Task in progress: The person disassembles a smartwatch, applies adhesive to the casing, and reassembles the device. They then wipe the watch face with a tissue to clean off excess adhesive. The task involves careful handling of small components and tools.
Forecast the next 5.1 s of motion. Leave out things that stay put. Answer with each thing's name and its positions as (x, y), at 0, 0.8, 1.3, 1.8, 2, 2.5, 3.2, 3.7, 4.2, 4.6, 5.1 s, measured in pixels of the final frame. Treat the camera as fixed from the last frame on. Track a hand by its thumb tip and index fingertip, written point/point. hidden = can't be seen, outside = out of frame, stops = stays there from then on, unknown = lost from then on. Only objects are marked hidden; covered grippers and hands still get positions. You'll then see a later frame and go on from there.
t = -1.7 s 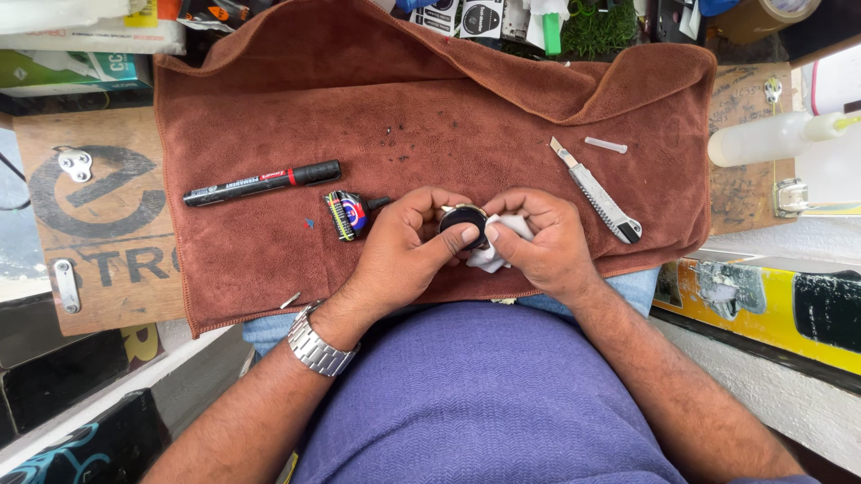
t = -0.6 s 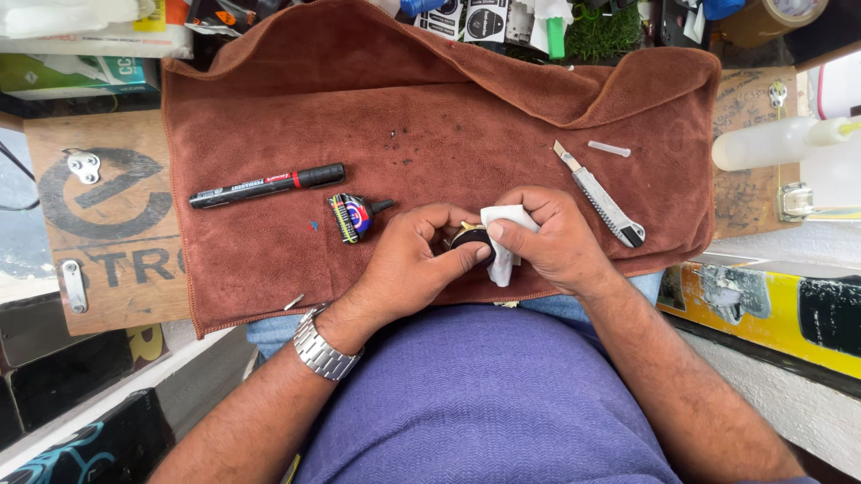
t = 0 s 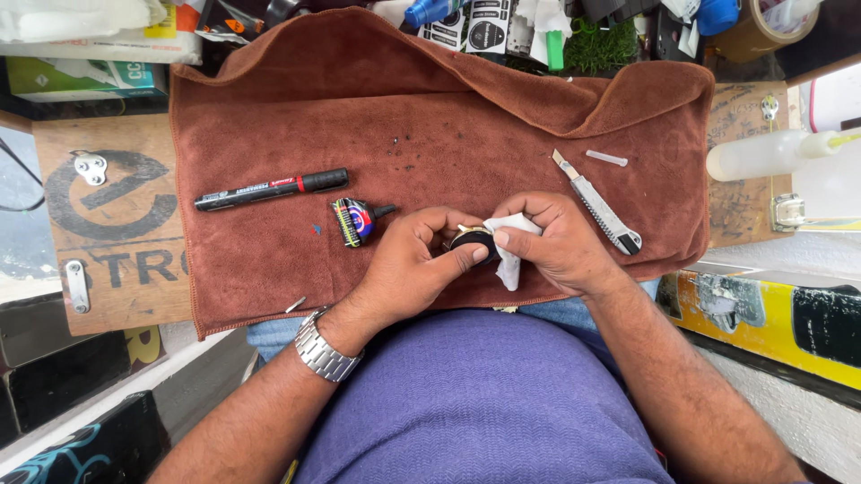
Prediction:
round smartwatch with black face: (472, 245) (469, 233) (465, 225) (470, 228) (474, 228) (471, 234) (462, 220) (470, 218) (484, 215) (479, 221) (472, 227)
white tissue: (510, 246) (508, 241) (512, 243) (509, 239) (508, 239) (503, 237) (495, 234) (499, 229) (498, 243) (489, 232) (498, 236)
left hand: (483, 252)/(486, 232) (479, 238)/(474, 222) (471, 226)/(472, 210) (480, 239)/(470, 212) (485, 243)/(477, 213) (479, 246)/(482, 217) (465, 221)/(463, 196) (479, 241)/(479, 198) (440, 200)/(474, 197) (484, 253)/(485, 208) (481, 234)/(480, 214)
right hand: (501, 233)/(494, 227) (498, 222)/(488, 217) (508, 225)/(500, 214) (503, 230)/(494, 213) (499, 223)/(484, 210) (490, 225)/(486, 224) (489, 216)/(480, 218) (492, 206)/(487, 212) (479, 235)/(481, 204) (471, 224)/(483, 214) (487, 222)/(482, 222)

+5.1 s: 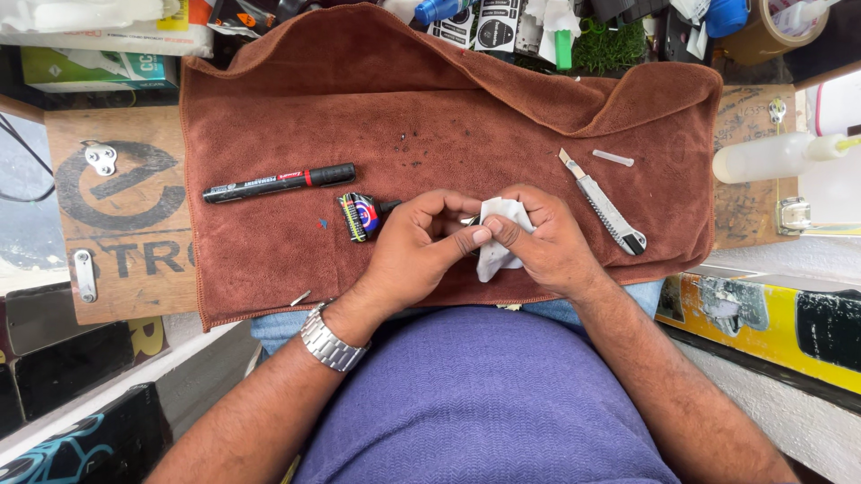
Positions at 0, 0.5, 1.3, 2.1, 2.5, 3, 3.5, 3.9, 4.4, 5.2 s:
round smartwatch with black face: (476, 226) (470, 242) (496, 218) (496, 209) (504, 206) (513, 203) (497, 208) (486, 220) (496, 217) (497, 207)
white tissue: (502, 235) (499, 240) (517, 225) (517, 231) (518, 229) (519, 233) (519, 235) (510, 230) (517, 225) (517, 238)
left hand: (486, 233)/(485, 213) (470, 213)/(474, 223) (443, 189)/(452, 222) (440, 189)/(453, 203) (460, 198)/(458, 229) (465, 210)/(456, 183) (478, 229)/(488, 194) (480, 246)/(489, 209) (480, 235)/(492, 194) (484, 218)/(487, 186)
right hand: (491, 221)/(486, 220) (483, 234)/(488, 231) (517, 205)/(510, 199) (508, 217)/(502, 184) (511, 207)/(500, 202) (497, 227)/(506, 198) (497, 225)/(492, 190) (493, 213)/(489, 207) (519, 196)/(496, 199) (493, 238)/(490, 184)

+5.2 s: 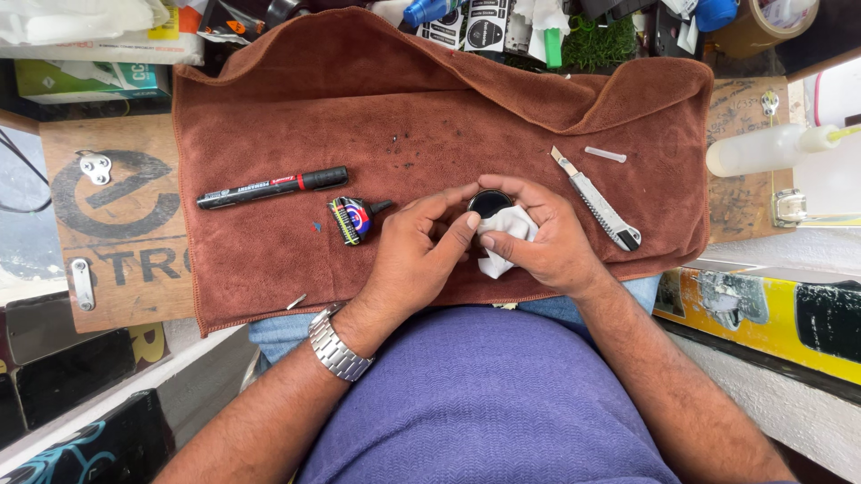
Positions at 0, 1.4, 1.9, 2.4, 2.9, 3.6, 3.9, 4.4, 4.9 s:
round smartwatch with black face: (490, 207) (484, 214) (484, 223) (477, 216) (480, 217) (467, 219) (469, 221) (476, 218) (478, 217)
white tissue: (506, 238) (507, 240) (507, 233) (508, 241) (511, 239) (527, 174) stops
left hand: (476, 218)/(480, 186) (465, 215)/(476, 189) (468, 223)/(480, 194) (459, 219)/(478, 186) (467, 226)/(472, 196) (466, 230)/(465, 208) (465, 223)/(460, 215) (467, 219)/(466, 214) (432, 196)/(444, 211)
right hand: (486, 238)/(483, 184) (489, 238)/(481, 186) (508, 207)/(491, 197) (489, 239)/(482, 189) (498, 238)/(483, 189) (498, 227)/(511, 185) (472, 257)/(489, 202) (461, 241)/(489, 200) (468, 238)/(491, 194)

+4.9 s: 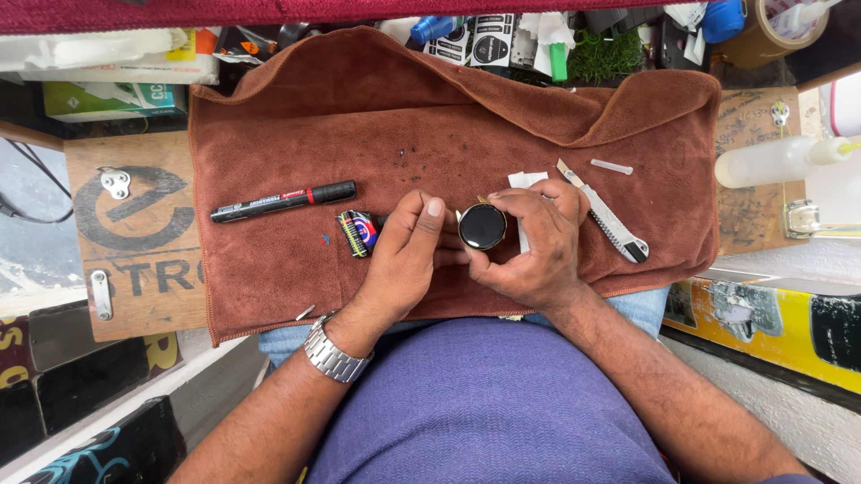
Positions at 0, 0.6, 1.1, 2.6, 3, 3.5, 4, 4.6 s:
left hand: (437, 205)/(449, 220) (457, 215)/(471, 205) (460, 236)/(470, 199) (463, 229)/(459, 215) (454, 214)/(454, 218) (467, 229)/(458, 203) (472, 237)/(465, 205) (475, 241)/(474, 206)

